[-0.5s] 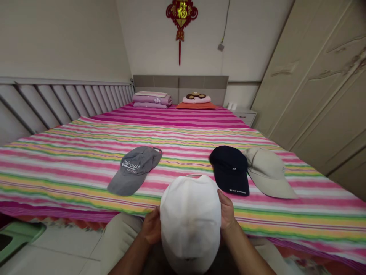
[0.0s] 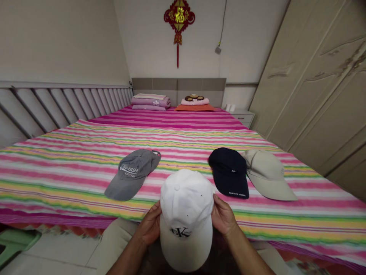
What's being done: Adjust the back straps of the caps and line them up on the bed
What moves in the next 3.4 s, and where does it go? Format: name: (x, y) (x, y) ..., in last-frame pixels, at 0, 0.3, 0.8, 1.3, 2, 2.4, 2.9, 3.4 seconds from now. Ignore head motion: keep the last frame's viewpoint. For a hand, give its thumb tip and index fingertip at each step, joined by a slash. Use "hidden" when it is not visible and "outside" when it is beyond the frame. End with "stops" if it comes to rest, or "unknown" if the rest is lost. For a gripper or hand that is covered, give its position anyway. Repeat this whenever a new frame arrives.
white CK baseball cap: (186, 218) (186, 203) (192, 166) (195, 167) stops
left hand: (166, 206)/(166, 200) (168, 196)/(169, 190) (181, 163)/(179, 162) (186, 163)/(184, 162) (184, 166)/(183, 165) (157, 182)/(155, 175) (119, 188)/(111, 188) (119, 197)/(117, 197)
right hand: (212, 194)/(208, 191) (209, 198)/(201, 197) (206, 180)/(208, 170) (209, 184)/(210, 175) (196, 193)/(205, 181) (201, 199)/(202, 191) (196, 217)/(193, 214) (198, 219)/(194, 217)

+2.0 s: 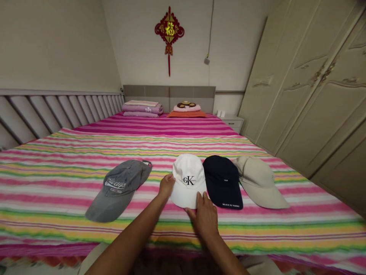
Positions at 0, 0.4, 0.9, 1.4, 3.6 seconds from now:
gray baseball cap with white lettering: (119, 187) (119, 187) (119, 187) (118, 188) (173, 262)
left hand: (177, 177)/(176, 176) (147, 198)/(145, 189) (103, 208)/(94, 208) (102, 218)/(100, 218) unknown
right hand: (190, 207)/(199, 193) (194, 215)/(195, 205) (189, 236)/(186, 233) (192, 239)/(187, 237) (201, 234)/(196, 223)

